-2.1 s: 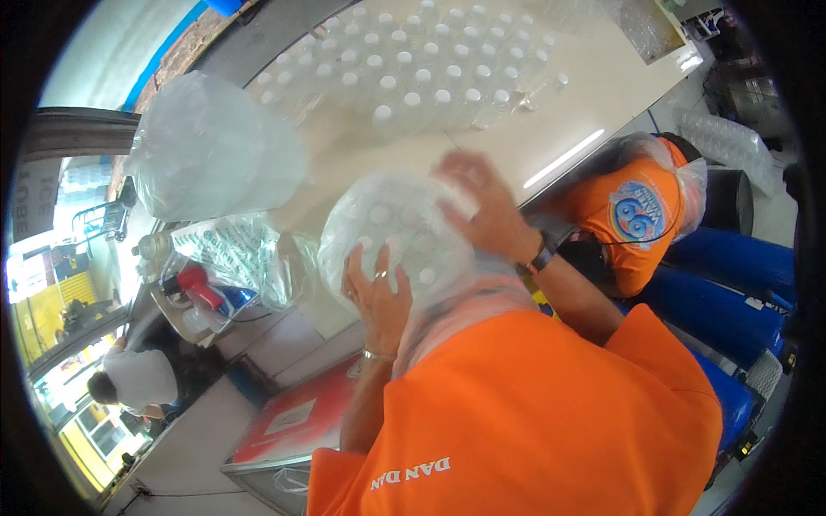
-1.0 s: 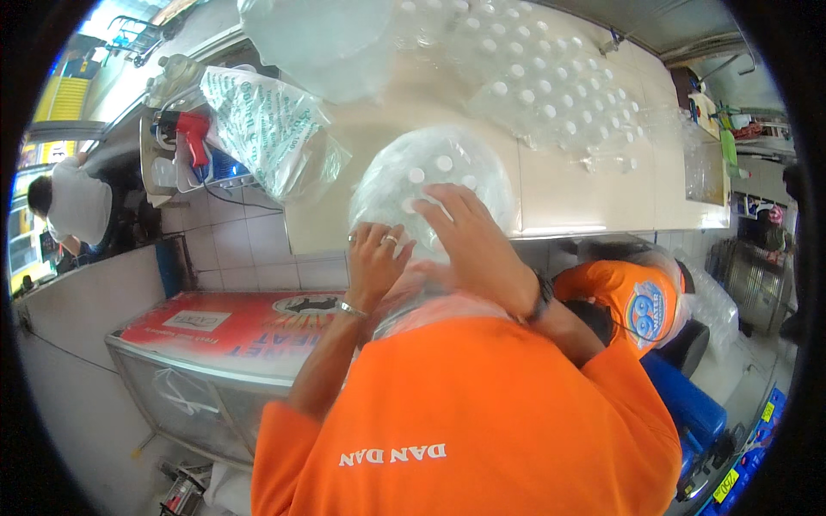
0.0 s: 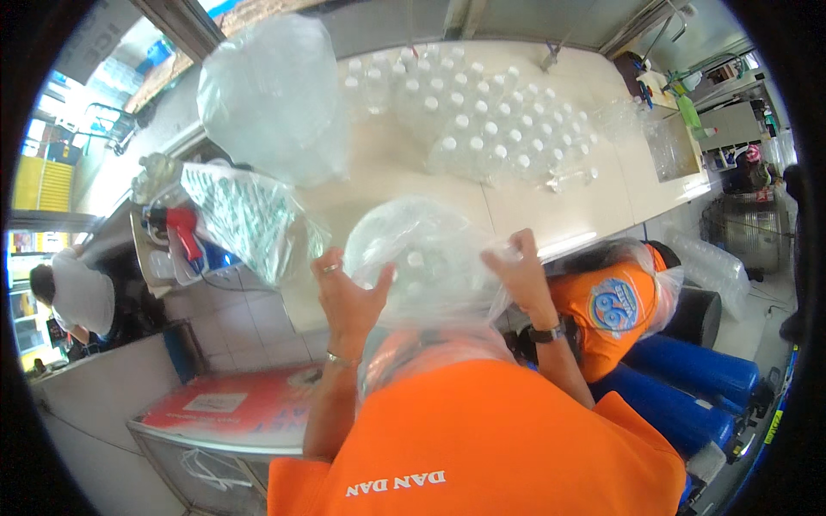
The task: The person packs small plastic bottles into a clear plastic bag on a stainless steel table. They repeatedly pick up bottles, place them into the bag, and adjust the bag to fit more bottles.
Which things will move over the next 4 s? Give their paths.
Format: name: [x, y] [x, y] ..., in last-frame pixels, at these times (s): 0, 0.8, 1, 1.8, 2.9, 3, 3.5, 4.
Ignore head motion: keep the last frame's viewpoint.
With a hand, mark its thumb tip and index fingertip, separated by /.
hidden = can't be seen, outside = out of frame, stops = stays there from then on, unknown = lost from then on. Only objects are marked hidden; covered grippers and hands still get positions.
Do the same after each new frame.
clear plastic bag of bottles: [416, 261] [426, 245] [412, 236] [396, 274] [391, 244] [388, 247] [374, 260] [383, 247]
small clear bottle with white cap: [537, 179] [537, 179] [537, 179] [574, 195] hidden hidden [391, 257] [360, 251]
left hand: [382, 267]/[350, 262] [339, 223]/[325, 215] [337, 220]/[315, 209] [427, 365]/[420, 348] [386, 281]/[388, 268] [378, 301]/[378, 289] [379, 282]/[365, 253] [383, 288]/[364, 230]
right hand: [482, 255]/[501, 253] [515, 208]/[523, 191] [489, 229]/[498, 207] [581, 189]/[599, 182] [427, 301]/[418, 255] [423, 297]/[413, 254] [375, 252]/[365, 245] [305, 280]/[281, 229]

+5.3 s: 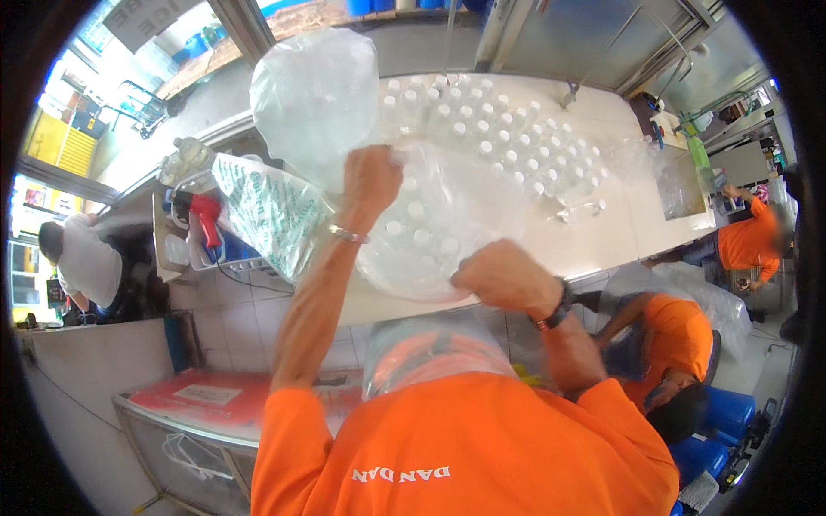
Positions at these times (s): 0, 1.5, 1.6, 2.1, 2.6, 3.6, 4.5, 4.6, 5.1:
clear plastic bag of bottles: [432, 226] [439, 216] [445, 219] [449, 215] [451, 219] [409, 236] [391, 248] [394, 245] [380, 252]
small clear bottle with white cap: [582, 209] [582, 209] [582, 209] [579, 221] [574, 238] hidden [406, 242] [410, 237] [397, 223]
left hand: [394, 165]/[388, 164] [372, 223]/[369, 169] [371, 224]/[367, 172] [376, 228]/[363, 188] [440, 213]/[442, 210] [413, 246]/[405, 238] [385, 262]/[375, 253] [384, 265]/[375, 256] [398, 260]/[373, 237]
right hand: [473, 282]/[472, 283] [590, 215]/[596, 204] [597, 214]/[601, 208] [537, 235]/[547, 218] [571, 225]/[580, 211] [425, 284]/[429, 250] [382, 232]/[380, 234] [384, 228]/[383, 230] [364, 228]/[367, 223]

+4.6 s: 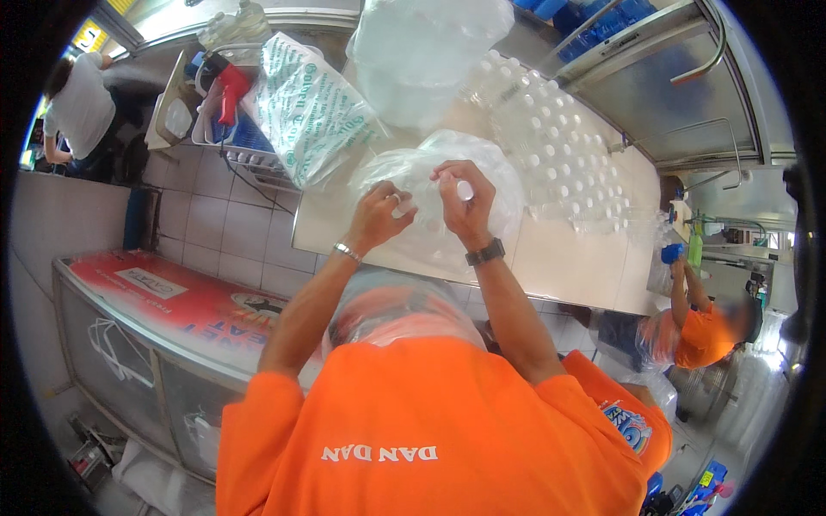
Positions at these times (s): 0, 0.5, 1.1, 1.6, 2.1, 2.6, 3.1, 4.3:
clear plastic bag of bottles: [439, 196] [427, 196] [436, 194] [440, 207] [435, 202] [437, 197] [532, 204] [466, 187]
small clear bottle with white cap: [457, 195] [450, 176] [445, 181] [432, 206] [432, 202] hidden hidden hidden
left hand: [411, 211]/[407, 198] [434, 211]/[422, 178] [421, 214]/[413, 186] [432, 223]/[428, 185] [423, 231]/[399, 179] [400, 222]/[401, 164] [407, 205]/[397, 99] [367, 133]/[359, 121]
right hand: [446, 174]/[443, 176] [431, 165]/[433, 162] [455, 95]/[442, 31] [476, 123]/[471, 35] [459, 126]/[474, 71] [413, 233]/[404, 222] [640, 274]/[641, 228] [577, 160]/[553, 196]

